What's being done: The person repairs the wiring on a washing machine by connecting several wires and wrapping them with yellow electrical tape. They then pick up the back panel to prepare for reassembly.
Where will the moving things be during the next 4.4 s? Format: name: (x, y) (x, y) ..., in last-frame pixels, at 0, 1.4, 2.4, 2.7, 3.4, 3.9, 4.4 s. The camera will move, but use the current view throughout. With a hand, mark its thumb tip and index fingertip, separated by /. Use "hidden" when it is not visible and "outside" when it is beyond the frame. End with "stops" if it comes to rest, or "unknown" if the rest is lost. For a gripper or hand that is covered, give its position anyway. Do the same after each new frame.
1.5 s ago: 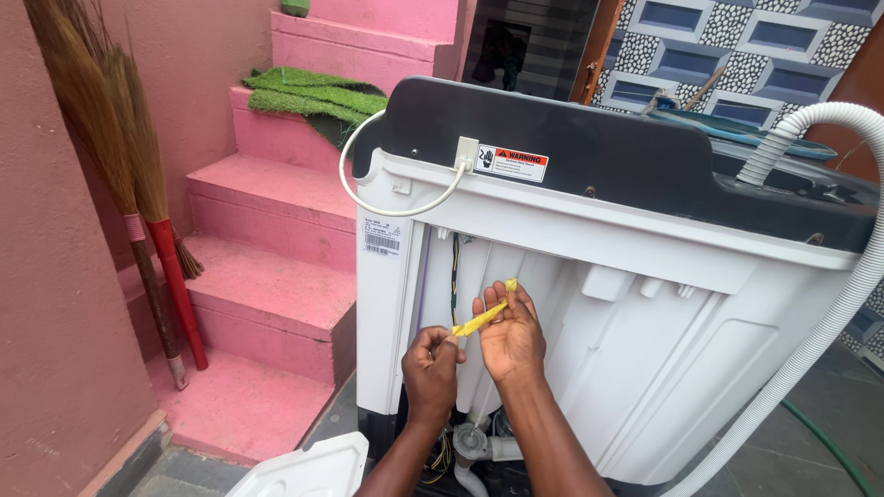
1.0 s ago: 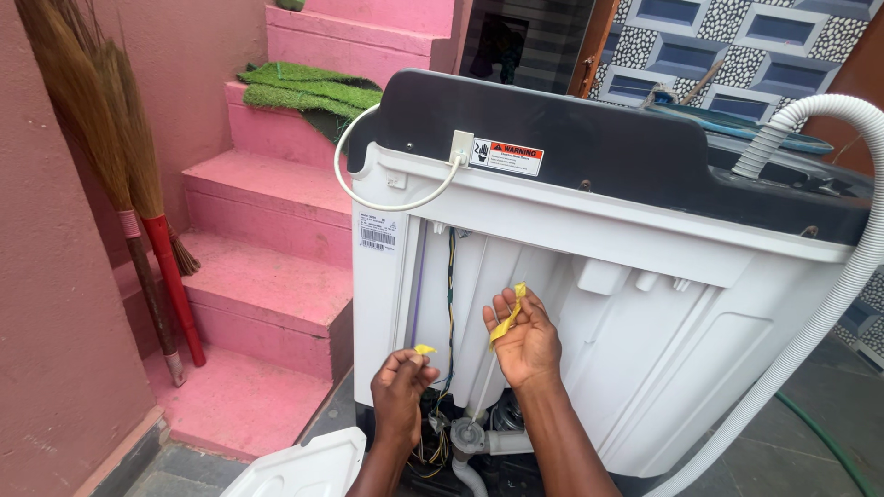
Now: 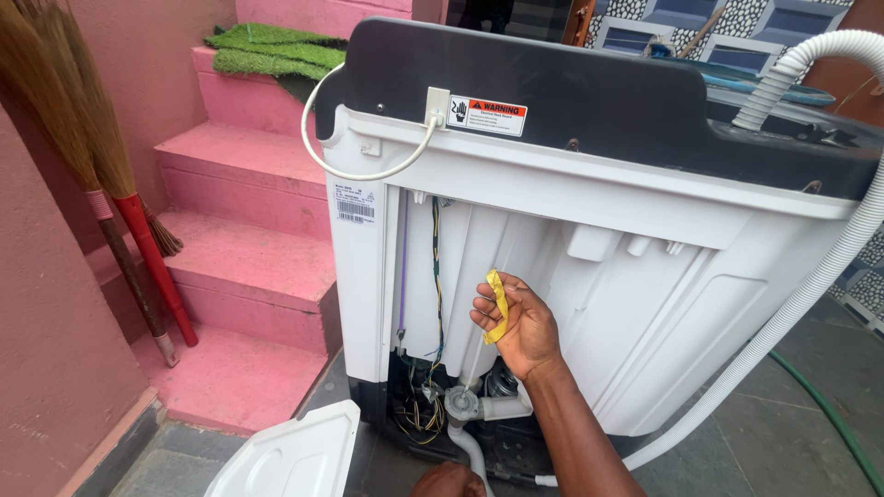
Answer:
yellow electrical tape strip: (500, 306) (512, 353) (497, 446) (503, 451) (504, 487) (503, 414) (500, 399)
left hand: outside outside (472, 493)/(478, 473) outside (476, 494)/(473, 484) (469, 444)/(466, 439) (471, 433)/(477, 431)
right hand: (510, 286)/(495, 276) (522, 332)/(508, 322) (489, 467)/(488, 441) (494, 467)/(491, 449) (502, 476)/(495, 469) (513, 393)/(509, 380) (510, 381)/(504, 369)

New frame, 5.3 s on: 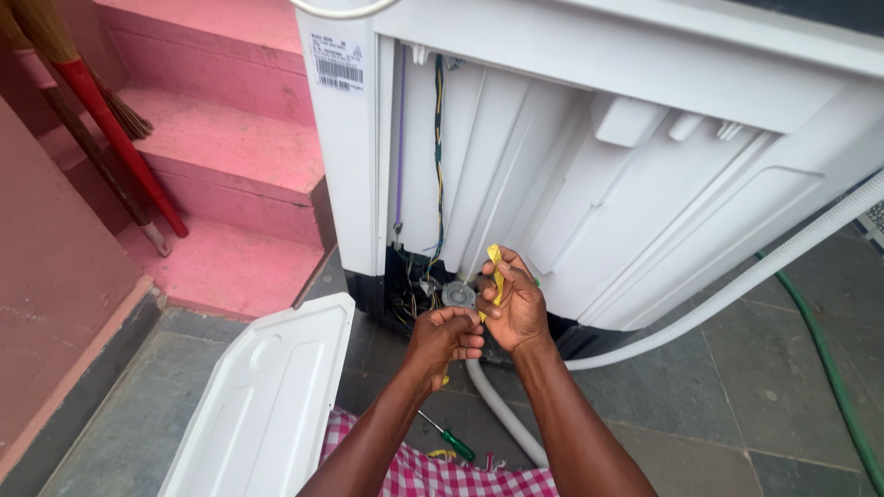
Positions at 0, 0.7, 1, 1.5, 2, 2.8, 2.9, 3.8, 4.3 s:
yellow electrical tape strip: (497, 280) (470, 246) (472, 238) (483, 245) (490, 246) (472, 245) (470, 237) (469, 240) (489, 245)
left hand: (472, 316)/(477, 319) (462, 278)/(469, 288) (454, 276)/(459, 282) (440, 270)/(448, 270) (427, 287)/(432, 285) (459, 211)/(460, 213) (456, 203)/(457, 205) (416, 221)/(431, 213) (430, 226)/(434, 221)
right hand: (505, 265)/(497, 252) (470, 236)/(463, 223) (476, 223)/(469, 211) (509, 205)/(511, 193) (502, 216)/(491, 205) (465, 251)/(468, 236) (471, 250)/(470, 241) (516, 255)/(508, 246) (529, 258)/(519, 246)

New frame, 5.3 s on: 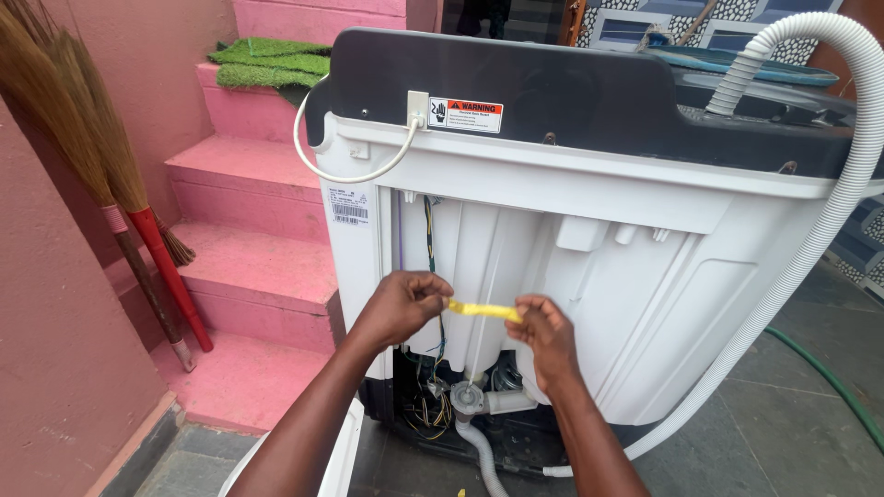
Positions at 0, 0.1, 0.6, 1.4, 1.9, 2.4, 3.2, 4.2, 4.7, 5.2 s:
yellow electrical tape strip: (486, 311) (490, 297) (500, 337) (487, 358) (483, 351) (475, 378) (496, 384) (492, 380) (495, 394) (493, 392)
left hand: (444, 301)/(448, 296) (440, 296)/(443, 292) (461, 331)/(459, 308) (478, 368)/(490, 364) (448, 359)/(454, 351) (474, 388)/(475, 352) (478, 387)/(484, 361) (466, 360)/(466, 367) (462, 357)/(464, 350) (465, 359)/(468, 354)
right hand: (525, 306)/(518, 303) (534, 296)/(530, 292) (504, 322)/(499, 320) (503, 331)/(497, 325) (527, 337)/(525, 335) (500, 362)/(495, 346) (499, 362)/(491, 370) (512, 359)/(488, 369) (487, 361)/(479, 364) (482, 361)/(474, 361)

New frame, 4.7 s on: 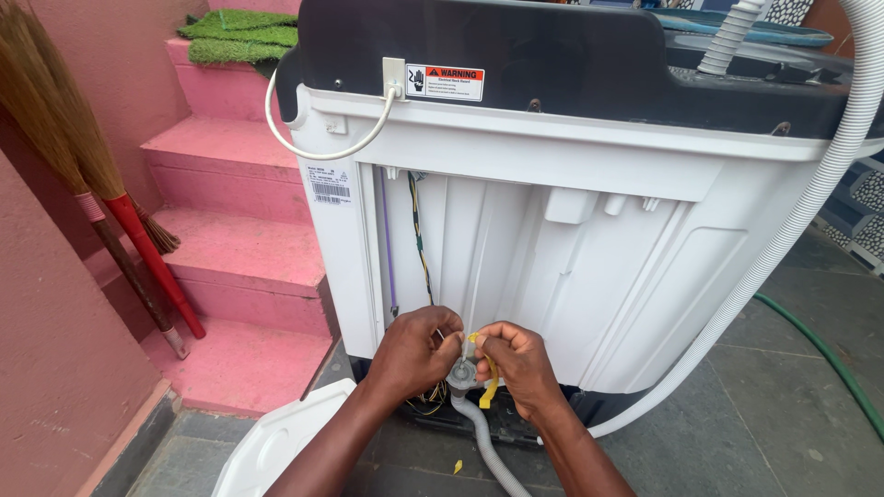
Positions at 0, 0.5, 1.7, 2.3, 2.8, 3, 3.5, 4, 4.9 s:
yellow electrical tape strip: (490, 373) (488, 371) (467, 269) (432, 204) (443, 250) (446, 247) (454, 249) (434, 238) (427, 227)
left hand: (456, 338)/(458, 330) (459, 339)/(462, 334) (423, 230)/(408, 215) (413, 213)/(405, 200) (419, 213)/(419, 204) (419, 212)/(420, 209) (413, 210)/(417, 207) stops
right hand: (481, 339)/(473, 343) (476, 340)/(468, 340) (456, 235)/(451, 236) (439, 210)/(438, 212) (426, 206)/(423, 213) (422, 207)/(421, 213) (420, 210)/(423, 217) (425, 202)/(417, 212) (418, 197)/(416, 201)

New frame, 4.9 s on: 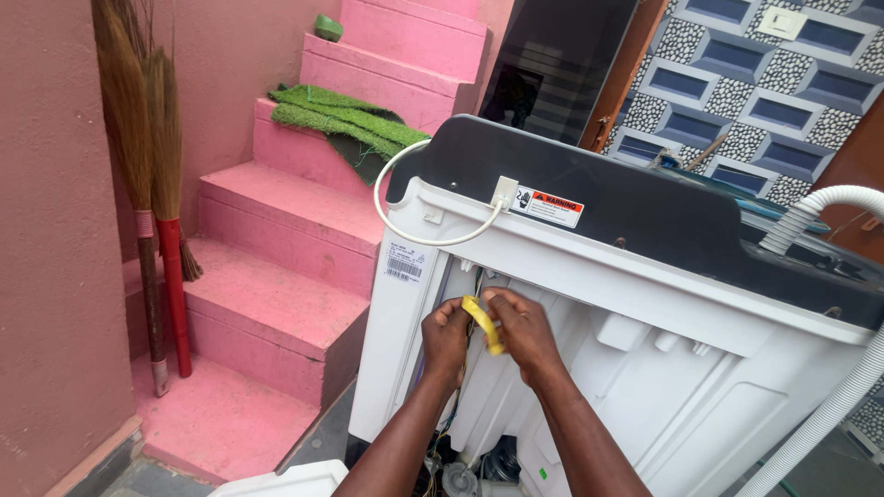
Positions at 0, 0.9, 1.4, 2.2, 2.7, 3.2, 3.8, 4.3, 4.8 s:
yellow electrical tape strip: (485, 323) (471, 325) (468, 322) (457, 322) (471, 327) (463, 305) (479, 303) (482, 302) (478, 313)
left hand: (468, 305)/(477, 304) (466, 309)/(469, 309) (460, 306)/(473, 307) (444, 341)/(451, 344) (454, 326)/(453, 316) (422, 336)/(417, 323) (473, 305)/(474, 297) (479, 300)/(484, 303) (474, 297)/(481, 311)
right hand: (489, 295)/(480, 296) (481, 307)/(477, 309) (479, 305)/(471, 308) (481, 302)/(474, 307) (482, 305)/(475, 309) (478, 303)/(472, 306) (482, 304)/(473, 309) (483, 306)/(472, 313) (494, 312)/(484, 303)

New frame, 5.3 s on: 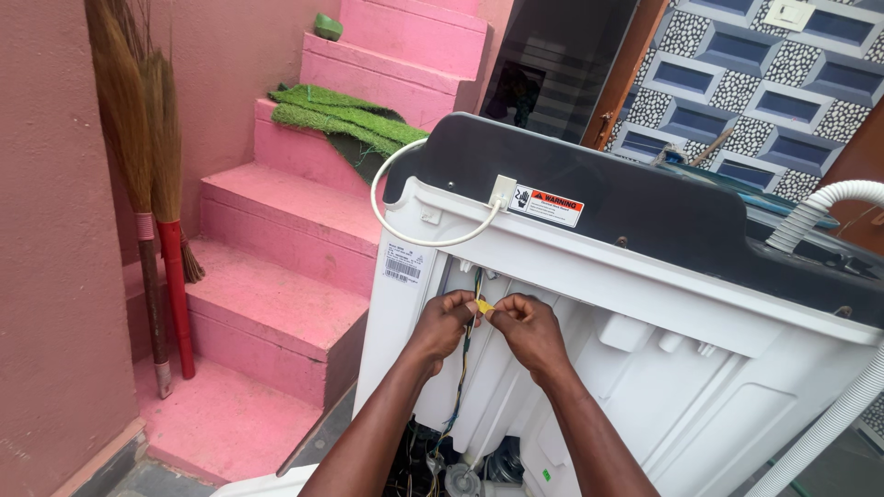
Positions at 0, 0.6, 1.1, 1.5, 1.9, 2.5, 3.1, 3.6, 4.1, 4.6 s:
yellow electrical tape strip: (483, 306) (481, 311) (477, 320) (473, 327) (475, 304) (476, 303) (470, 301) (475, 304) (484, 312) (485, 302)
left hand: (476, 305)/(484, 305) (476, 304)/(475, 299) (469, 303)/(484, 306) (466, 308)/(476, 307) (465, 307)/(475, 306) (466, 301)/(467, 291) (455, 308)/(453, 304) (475, 299)/(474, 304) (477, 299)/(479, 308) (480, 298)/(482, 308)
right hand: (491, 316)/(492, 321) (484, 310)/(482, 316) (479, 308)/(471, 310) (468, 338)/(475, 328) (480, 311)/(476, 307) (477, 305)/(472, 310) (478, 304)/(473, 310) (477, 304)/(471, 311) (492, 312)/(493, 299) (483, 306)/(488, 315)

